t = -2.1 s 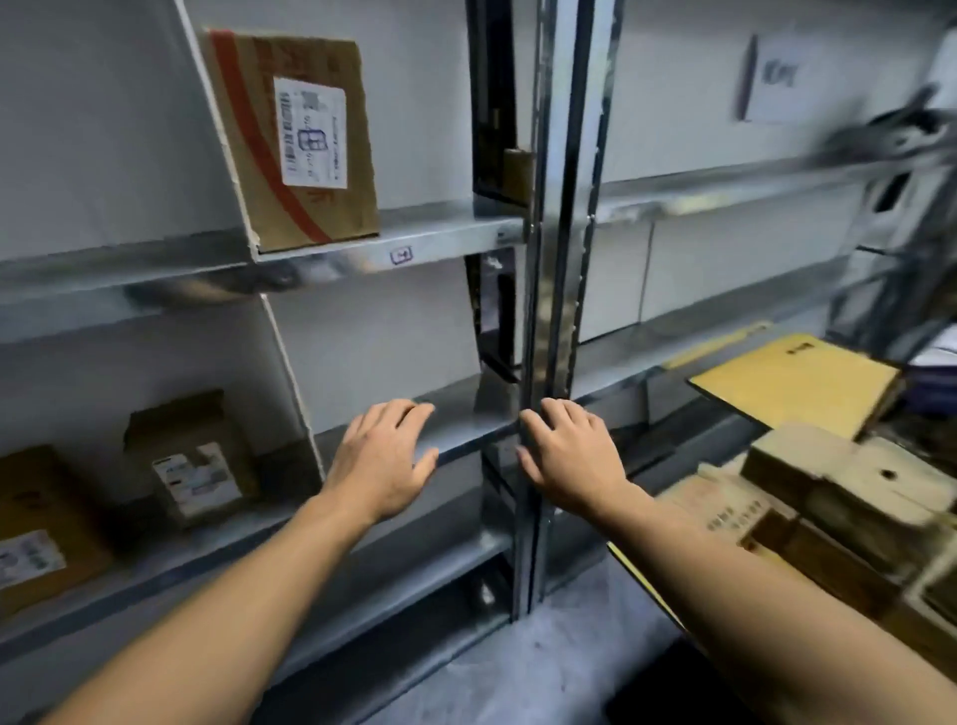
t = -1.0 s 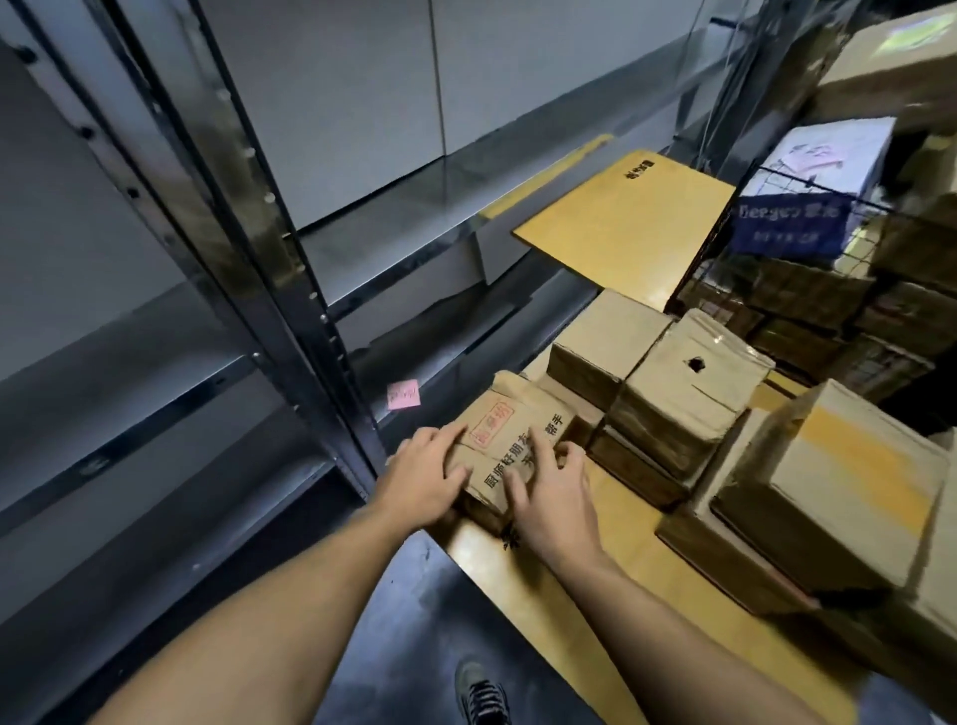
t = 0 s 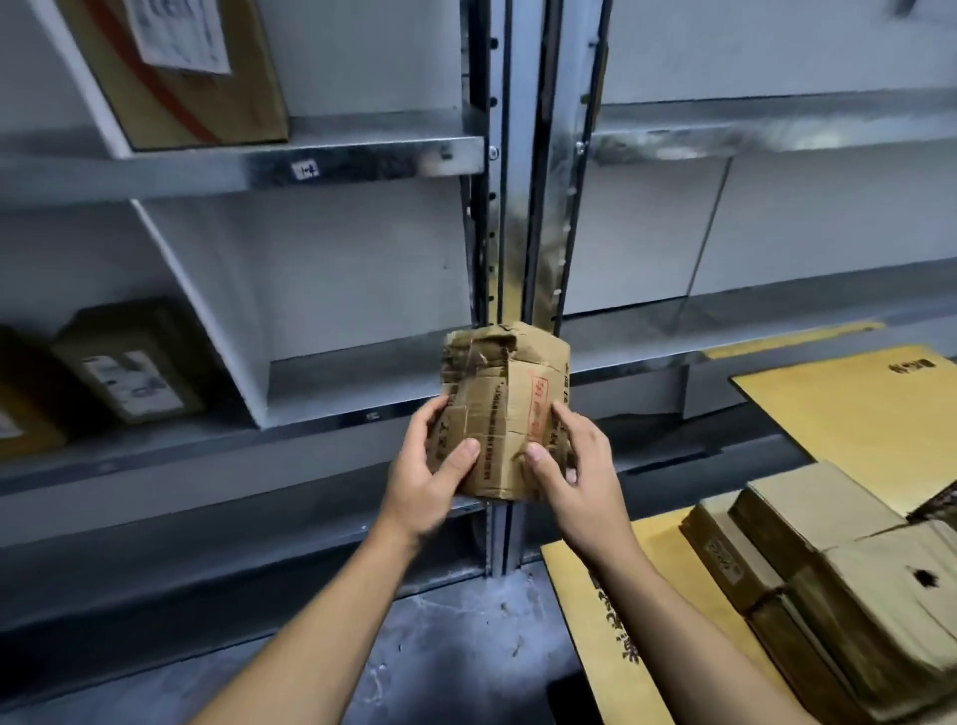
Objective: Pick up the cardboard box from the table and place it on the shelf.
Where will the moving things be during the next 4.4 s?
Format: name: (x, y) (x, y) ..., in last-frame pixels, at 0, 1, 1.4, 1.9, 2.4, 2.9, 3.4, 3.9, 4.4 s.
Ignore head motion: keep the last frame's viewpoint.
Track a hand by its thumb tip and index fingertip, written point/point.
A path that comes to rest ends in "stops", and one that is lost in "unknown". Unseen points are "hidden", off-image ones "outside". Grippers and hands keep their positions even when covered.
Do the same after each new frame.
crumpled cardboard box with red stamp and handwritten label: (504, 411) (279, 404) (184, 401) (204, 259) outside (325, 18) (345, 29) stops
left hand: (478, 444)/(456, 401) (260, 460)/(229, 407) (187, 467)/(144, 406) (202, 361)/(155, 277) (230, 184)/(214, 107) (256, 180)/(237, 124) (256, 155)/(235, 106) (261, 165)/(238, 112) (339, 277)/(335, 238)
right hand: (530, 445)/(550, 398) (377, 409)/(362, 373) (259, 438)/(280, 360) (267, 324)/(315, 239) (363, 48)/outside (360, 57)/outside (378, 72)/outside (388, 66)/(426, 4) (447, 265)/(463, 245)

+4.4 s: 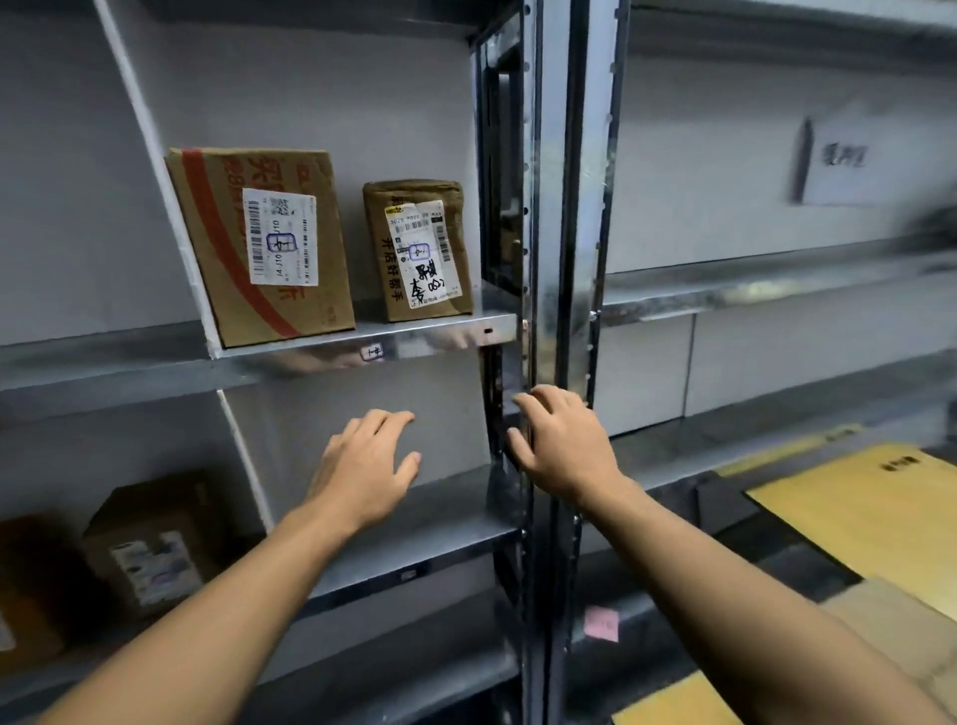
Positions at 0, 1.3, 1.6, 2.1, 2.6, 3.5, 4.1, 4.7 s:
left hand: (415, 449)/(409, 412) outside outside unknown
right hand: (513, 432)/(521, 410) outside unknown

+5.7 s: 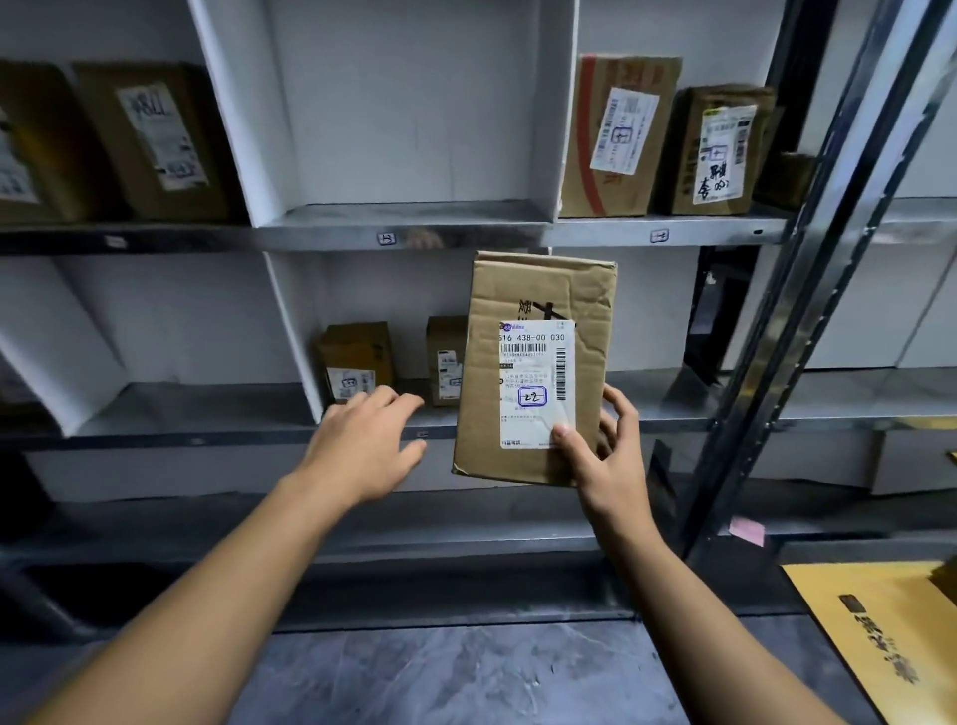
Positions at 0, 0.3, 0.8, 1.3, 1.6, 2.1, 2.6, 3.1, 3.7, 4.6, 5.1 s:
cardboard box printed Algn: (535, 369) (474, 361) (332, 380) (221, 392) (204, 376) (173, 368) (185, 366) (173, 366) stops
left hand: (428, 430)/(424, 384) (379, 428)/(372, 390) (231, 471)/(218, 443) (77, 471)/(81, 444) (61, 454)/(68, 428) (42, 426)/(47, 409) (21, 418)/(36, 401) (3, 437)/(25, 417) (146, 420)/(174, 402) (550, 641)/(599, 608) outside
right hand: (557, 423)/(599, 381) (490, 397)/(524, 361) (334, 404)/(358, 367) (179, 415)/(226, 381) (163, 394)/(199, 365) (141, 376)/(178, 353) (143, 389)/(177, 358) (144, 395)/(182, 374) (194, 432)/(226, 425) outside outside

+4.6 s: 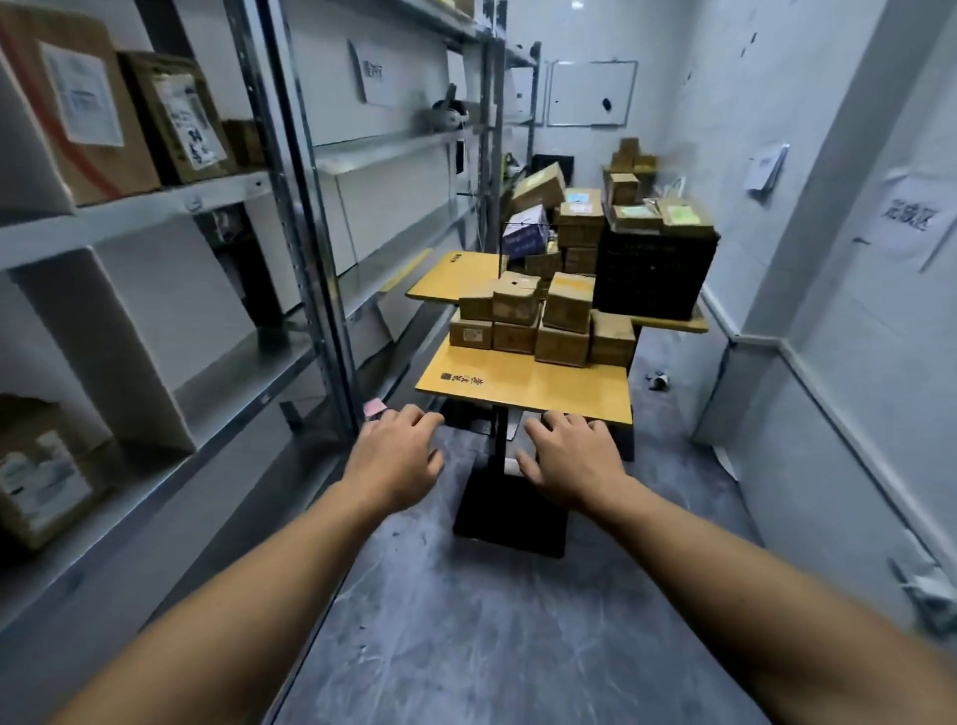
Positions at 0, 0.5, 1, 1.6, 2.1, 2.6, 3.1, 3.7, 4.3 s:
cardboard box with orange tape: (568, 300) (568, 300) (568, 300) (577, 289) (578, 273) (553, 276) (550, 281) (549, 299) (469, 366)
left hand: (444, 446)/(440, 412) (524, 354)/(524, 333) (552, 318)/(553, 303) (569, 291)/(564, 280) (566, 271)/(565, 261) (552, 284)/(532, 272) (534, 293)/(525, 281) (556, 314)/(535, 294) (500, 388)/(467, 371)
right hand: (516, 450)/(528, 427) (570, 368)/(583, 363) (581, 328)/(591, 323) (585, 292)/(590, 287) (593, 275)/(596, 271) (581, 287)/(577, 281) (579, 289)/(574, 282) (589, 295)/(576, 285) (503, 371)/(489, 339)

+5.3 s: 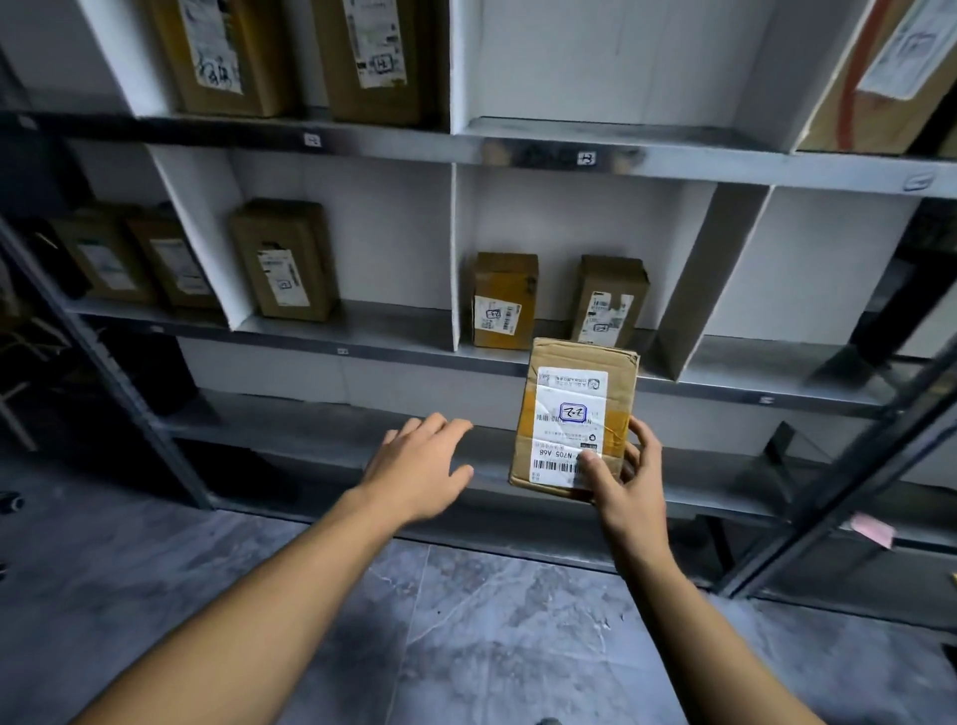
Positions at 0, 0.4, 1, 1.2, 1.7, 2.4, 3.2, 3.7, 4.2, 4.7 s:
cardboard box with orange tape: (574, 419) (633, 387) (643, 335) (630, 303) (450, 287) (382, 264) (395, 273) (372, 270) (372, 270) hidden
left hand: (472, 458)/(469, 413) (526, 413)/(521, 378) (560, 365)/(554, 334) (544, 340)/(541, 308) (377, 332)/(372, 301) (312, 305)/(316, 283) (317, 306)/(323, 289) (301, 324)/(311, 303) (378, 371)/(399, 348) (700, 560)/(739, 533)
right hand: (582, 451)/(622, 415) (637, 416)/(672, 392) (648, 368)/(677, 344) (635, 337)/(665, 310) (461, 320)/(490, 286) (393, 287)/(418, 268) (400, 310)/(428, 289) (373, 332)/(391, 328) (425, 418)/(449, 416) (804, 697)/(853, 710)

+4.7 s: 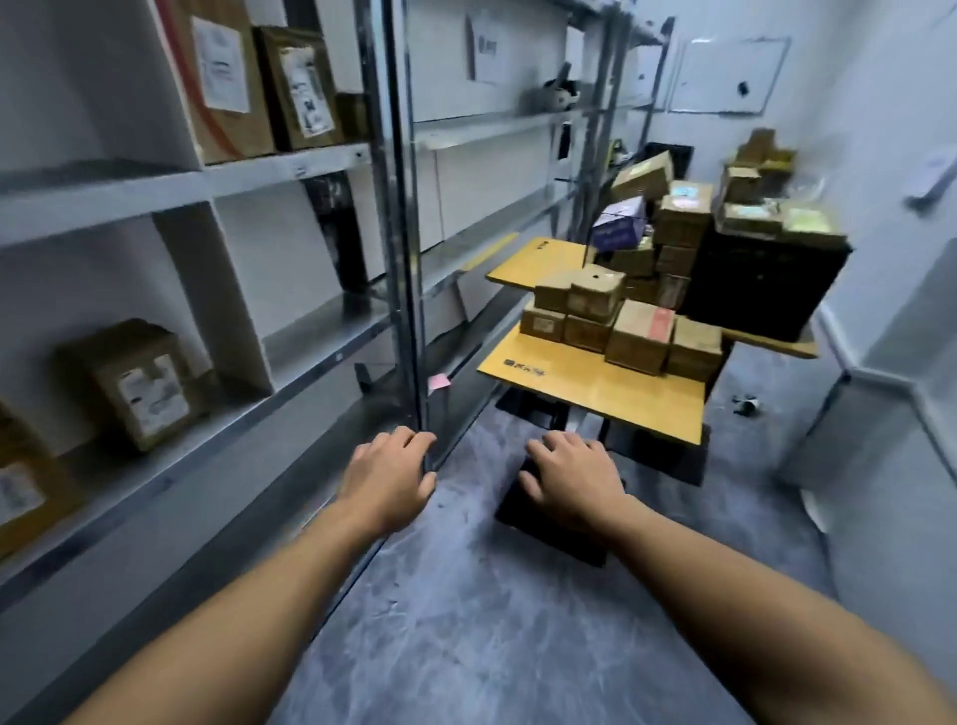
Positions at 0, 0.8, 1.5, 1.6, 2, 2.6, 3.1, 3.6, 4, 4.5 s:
worn cardboard box with a hole: (595, 292) (595, 292) (595, 292) (603, 296) (602, 302) (625, 287) (611, 279) (622, 280) (607, 278) (534, 267)
left hand: (433, 468)/(432, 432) (615, 346)/(614, 328) (598, 275)/(594, 266) (597, 276)/(592, 268) (601, 282)/(595, 273) (600, 268)/(598, 256) (621, 264)/(604, 245) (630, 264)/(619, 253) (629, 271)/(618, 252) (570, 269)/(552, 248)
right hand: (520, 470)/(531, 452) (670, 359)/(677, 352) (627, 279)/(631, 277) (624, 276)/(627, 272) (619, 279)/(622, 277) (646, 268)/(650, 262) (645, 252)/(635, 262) (666, 272)/(661, 267) (668, 256)/(659, 251) (580, 263)/(589, 235)

